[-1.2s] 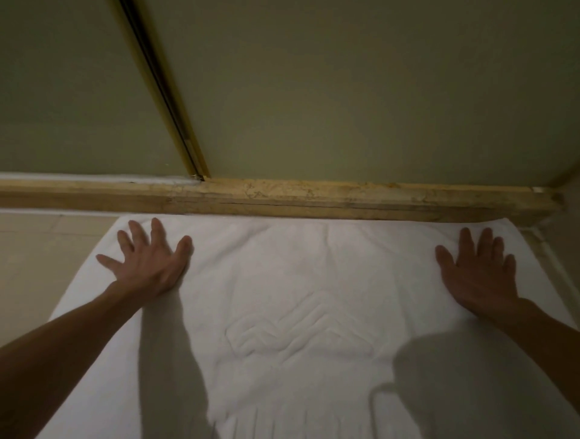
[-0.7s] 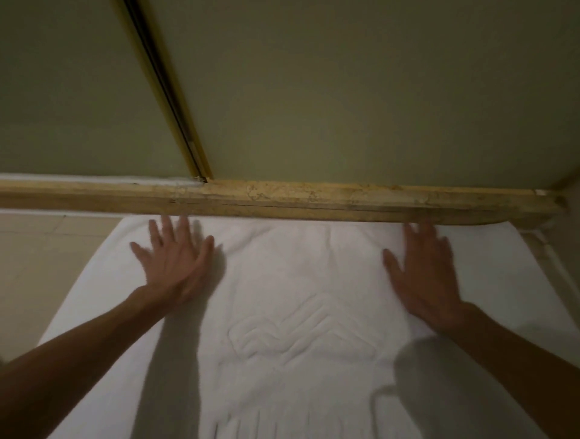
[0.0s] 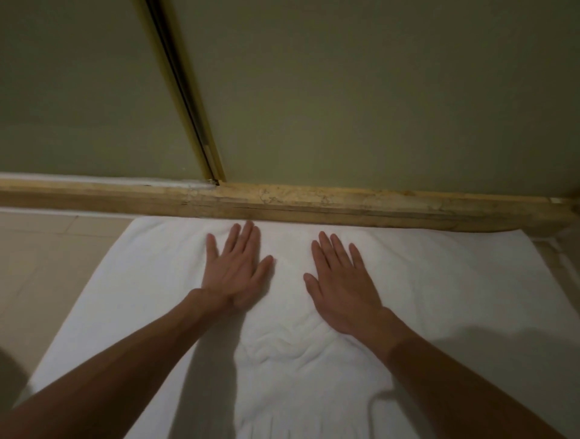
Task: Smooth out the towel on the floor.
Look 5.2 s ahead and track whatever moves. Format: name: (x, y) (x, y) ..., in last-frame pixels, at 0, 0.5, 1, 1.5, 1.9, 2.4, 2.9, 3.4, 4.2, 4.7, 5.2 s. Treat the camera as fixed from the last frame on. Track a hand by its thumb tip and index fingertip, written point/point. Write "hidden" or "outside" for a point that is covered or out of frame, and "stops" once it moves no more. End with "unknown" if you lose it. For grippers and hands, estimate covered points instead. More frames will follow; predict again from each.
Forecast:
white towel: (310, 367) (308, 364) (308, 365) (324, 363) (320, 362) (311, 359) (294, 355) (299, 379) (324, 395) (314, 398) (322, 425)
left hand: (273, 255)/(257, 223) (198, 238)/(175, 215) (208, 240)/(182, 220) (392, 280)/(388, 240) (416, 289)/(412, 246) (452, 304)/(452, 257) (446, 306)/(447, 259) (455, 430)/(450, 353) outside outside outside
right hand: (305, 272)/(314, 237) (306, 271)/(315, 237) (306, 272)/(314, 237) (403, 266)/(403, 237) (446, 271)/(457, 243) (483, 259)/(503, 240) (478, 266)/(495, 246) (505, 387)/(507, 338) outside outside outside

